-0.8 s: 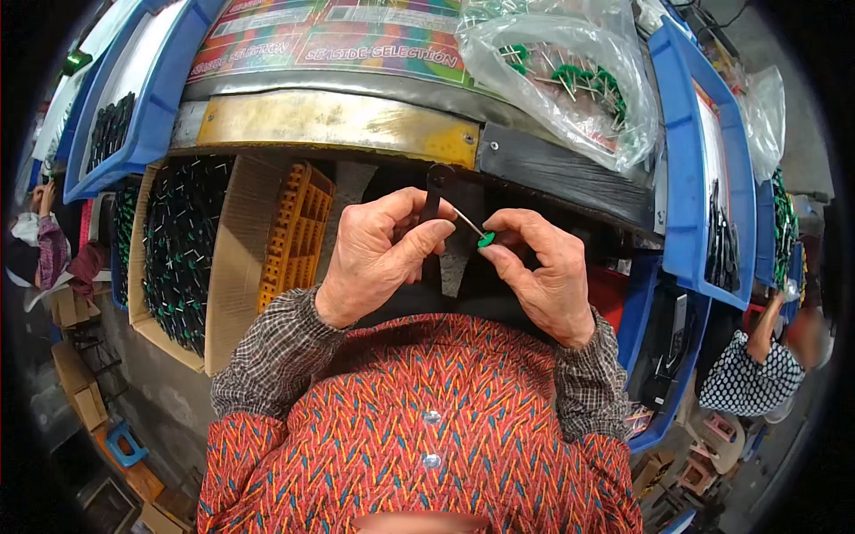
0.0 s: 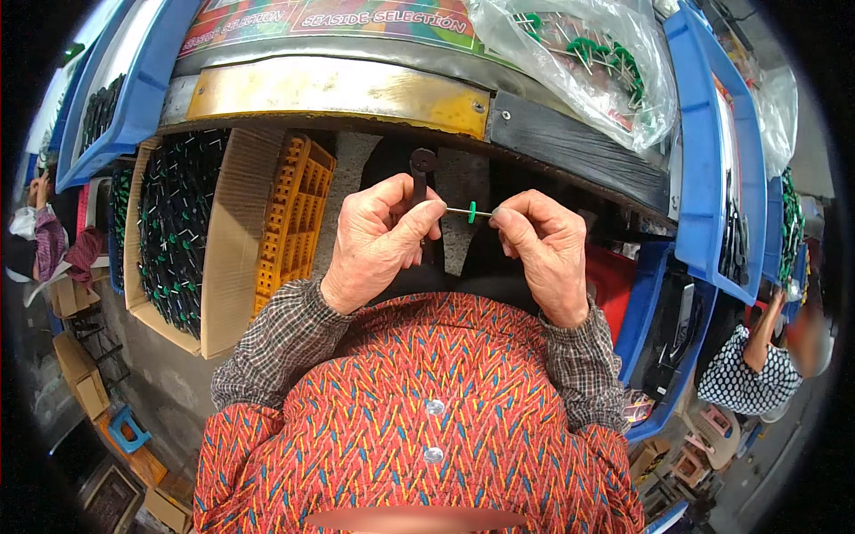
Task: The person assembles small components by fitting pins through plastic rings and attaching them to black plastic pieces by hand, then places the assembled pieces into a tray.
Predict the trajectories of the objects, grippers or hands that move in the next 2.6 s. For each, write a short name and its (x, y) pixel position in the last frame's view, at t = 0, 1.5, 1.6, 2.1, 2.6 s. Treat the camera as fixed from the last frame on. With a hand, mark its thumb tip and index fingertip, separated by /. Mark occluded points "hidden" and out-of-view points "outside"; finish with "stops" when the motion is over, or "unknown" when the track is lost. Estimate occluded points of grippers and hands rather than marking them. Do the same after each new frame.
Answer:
black plastic arm with round end: (421, 188) (420, 197) (419, 197) (421, 204) (404, 209)
metal pin with green ring: (472, 212) (466, 218) (465, 217) (467, 225) (455, 245)
left hand: (437, 206)/(436, 211) (434, 211)/(434, 216) (432, 211)/(433, 217) (434, 219)/(434, 224) (410, 230)/(418, 217)
right hand: (496, 214)/(496, 226) (485, 227)/(490, 224) (483, 226)/(488, 221) (460, 239)/(468, 219) (450, 260)/(461, 246)

